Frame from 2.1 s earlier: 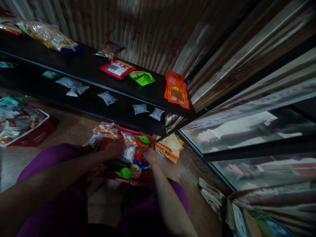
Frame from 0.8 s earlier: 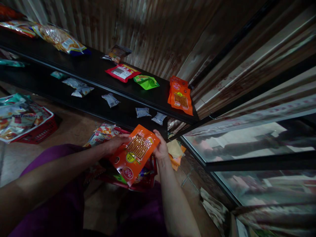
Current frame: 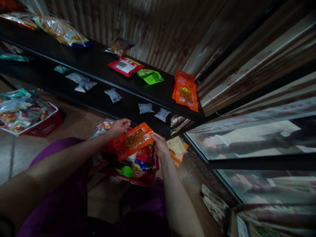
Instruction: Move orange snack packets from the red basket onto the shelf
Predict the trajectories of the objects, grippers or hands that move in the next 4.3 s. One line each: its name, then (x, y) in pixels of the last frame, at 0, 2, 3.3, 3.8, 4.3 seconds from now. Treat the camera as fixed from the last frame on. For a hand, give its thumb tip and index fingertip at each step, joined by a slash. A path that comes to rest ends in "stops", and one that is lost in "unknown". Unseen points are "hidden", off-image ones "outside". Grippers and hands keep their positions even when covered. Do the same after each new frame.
orange snack packet: (133, 141) (136, 138) (136, 137) (140, 134) (142, 132)
right hand: (150, 134)/(151, 134) (143, 135)/(143, 135) (146, 134)/(146, 134) (150, 132)/(148, 132) (151, 132)/(150, 131)

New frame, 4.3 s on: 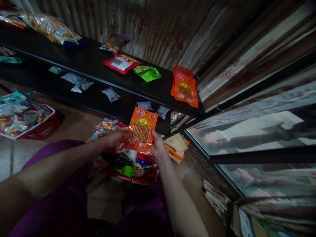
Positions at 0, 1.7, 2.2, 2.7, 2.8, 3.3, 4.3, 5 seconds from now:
orange snack packet: (141, 131) (137, 123) (138, 126) (139, 127) (139, 127) (142, 125) (145, 128) (144, 128)
right hand: (151, 131)/(149, 130) (145, 136)/(146, 134) unknown

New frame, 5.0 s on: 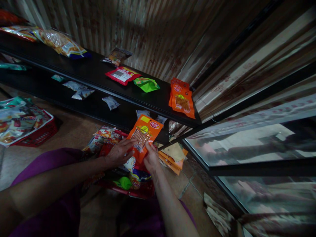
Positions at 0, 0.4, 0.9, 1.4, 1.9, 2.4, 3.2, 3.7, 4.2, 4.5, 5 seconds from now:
orange snack packet: (142, 137) (142, 138) (143, 136) (140, 138) (130, 143) (131, 142) (131, 142) (130, 143) (134, 143) (137, 142) (128, 137)
left hand: (133, 151)/(139, 144) (131, 149)/(138, 141) (131, 150)/(138, 140) (129, 140)/(129, 130) (127, 132)/(128, 130) (128, 133)/(130, 129) (128, 134)/(130, 129) (126, 128)/(129, 129) (124, 132)/(124, 127) (134, 145)/(136, 137) (127, 136)/(131, 133)
right hand: (146, 141)/(143, 140) (146, 141)/(145, 140) (146, 140)/(145, 139) (146, 141)/(145, 139) (138, 144)/(137, 139) (139, 144)/(139, 140) (139, 143)/(139, 140) (138, 144)/(138, 140) (141, 142)/(142, 139) (138, 143)/(139, 135) (138, 145)/(139, 135)

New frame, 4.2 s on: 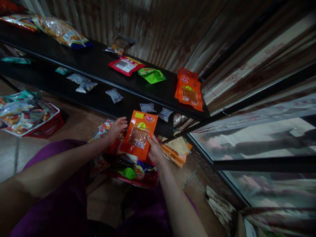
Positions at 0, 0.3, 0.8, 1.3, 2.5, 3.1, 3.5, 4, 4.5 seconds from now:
orange snack packet: (139, 136) (141, 135) (133, 130) (137, 136) (144, 151) (181, 132) (171, 137) (168, 150) (178, 138)
left hand: (129, 125)/(129, 120) (139, 138)/(141, 130) (131, 129)/(135, 126) (134, 135)/(139, 132) (140, 152)/(144, 150) (183, 131)/(182, 118) (168, 128)/(166, 121) (172, 141)/(169, 134) (183, 131)/(176, 125)
right hand: (146, 135)/(146, 132) (143, 136)/(144, 128) (143, 138)/(144, 128) (146, 136)/(145, 131) (152, 165)/(146, 157) (195, 134)/(186, 128) (183, 138)/(177, 131) (183, 148)/(176, 140) (193, 142)/(188, 132)

